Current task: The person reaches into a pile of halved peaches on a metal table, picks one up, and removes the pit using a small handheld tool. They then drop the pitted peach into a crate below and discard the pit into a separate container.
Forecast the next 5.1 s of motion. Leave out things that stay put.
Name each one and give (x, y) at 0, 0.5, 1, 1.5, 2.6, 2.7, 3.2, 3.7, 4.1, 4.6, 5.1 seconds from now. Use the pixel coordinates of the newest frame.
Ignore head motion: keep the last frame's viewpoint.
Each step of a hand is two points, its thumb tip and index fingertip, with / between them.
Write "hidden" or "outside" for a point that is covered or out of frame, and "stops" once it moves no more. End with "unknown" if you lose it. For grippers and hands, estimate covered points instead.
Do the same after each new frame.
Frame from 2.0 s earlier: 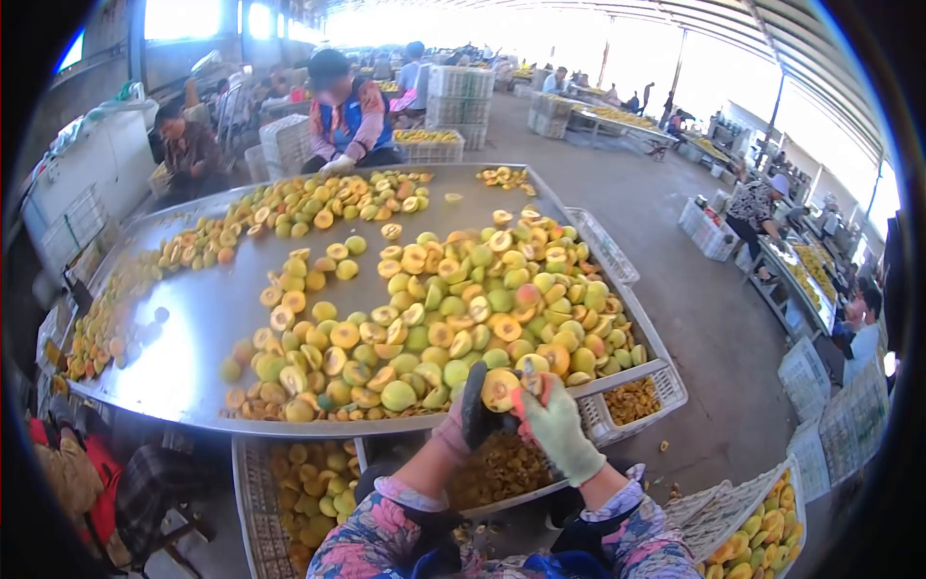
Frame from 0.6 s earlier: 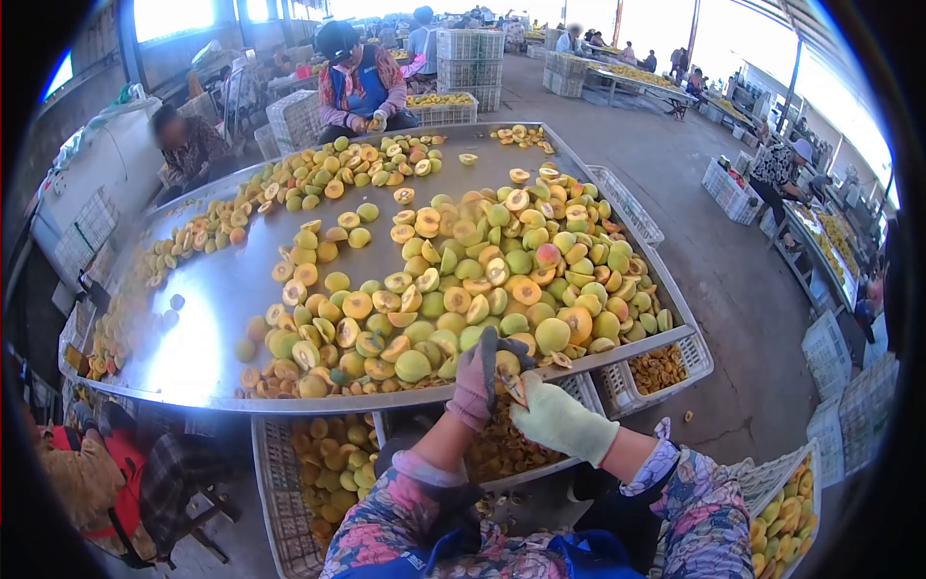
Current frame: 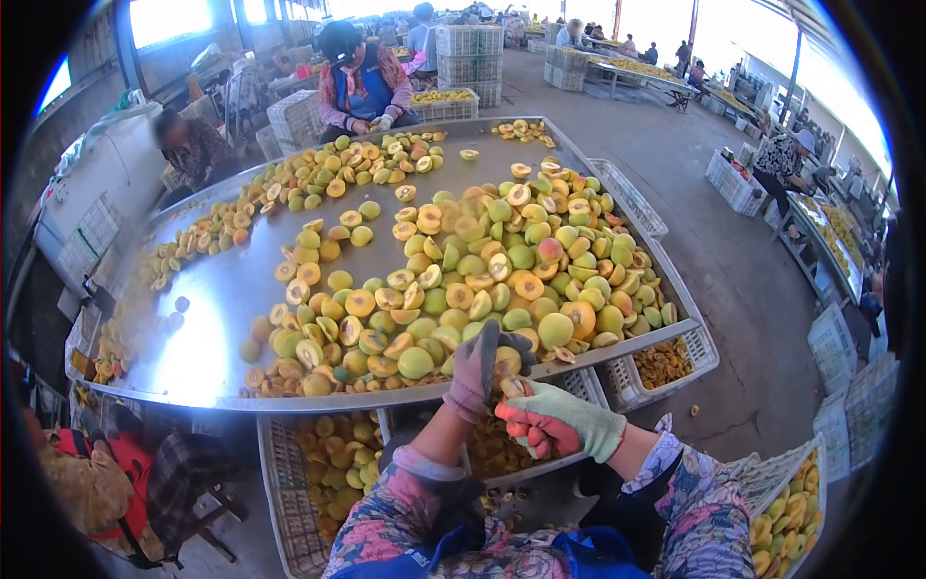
small metal pitting tool: (511, 388) (523, 382) (525, 407) (531, 385) (528, 422) (515, 426) (521, 416) (513, 424) (507, 431) (519, 431) (579, 323)
large orange-yellow peach half: hidden hidden hidden hidden hidden hidden hidden hidden hidden (466, 299) (543, 326)
left hand: (499, 329)/(520, 346) (518, 348)/(513, 338) (484, 319)/(513, 332) (509, 329)/(528, 336) (381, 372)/(364, 371) (357, 367)/(334, 371) (317, 270)/(277, 251) (327, 249)/(316, 246) (409, 268)/(412, 262) (474, 315)/(462, 279) (553, 353)/(540, 282)
right hand: (506, 408)/(508, 411) (523, 398)/(530, 386) (536, 413)/(541, 404) (541, 401)/(546, 386) (537, 435)/(542, 419) (526, 440)/(532, 425) (531, 421)/(534, 414) (515, 425)/(523, 420) (512, 433)/(521, 428) (529, 448)/(528, 433) (573, 334)/(562, 342)

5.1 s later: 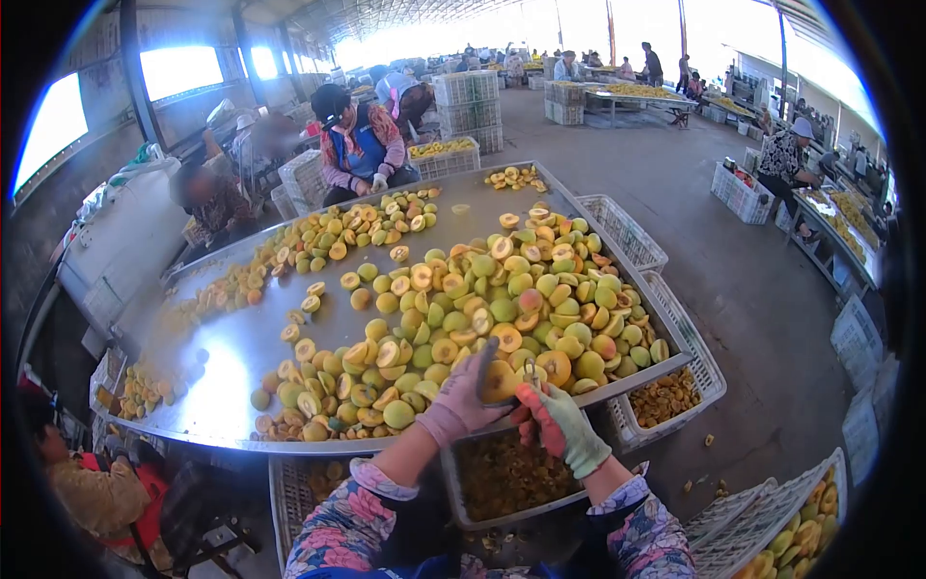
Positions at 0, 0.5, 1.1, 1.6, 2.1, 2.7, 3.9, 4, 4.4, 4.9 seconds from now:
small metal pitting tool: (532, 376) (529, 385) (510, 398) (508, 417) (508, 424) (510, 429) (517, 443) (518, 440) (525, 460) (524, 451)
large orange-yellow peach half: (499, 381) (505, 406) (495, 403) (496, 405) (505, 403) (504, 413) (499, 409) (490, 413) (336, 478) hidden
left hand: (511, 405)/(494, 339) (493, 375)/(514, 385) (504, 407)/(496, 382) (499, 401)/(494, 383) (504, 382)/(513, 387) (513, 390)/(520, 395) (497, 385)/(502, 380) (496, 392)/(502, 387) (334, 394)/(328, 389) (366, 366)/(355, 345)
right hand: (523, 388)/(519, 395) (514, 399)/(514, 398) (516, 413)/(523, 402) (502, 434)/(510, 420) (498, 440)/(501, 439) (504, 447)/(507, 447) (528, 461)/(539, 447) (527, 457)/(539, 442) (536, 476)/(545, 464) (521, 467)/(532, 461)

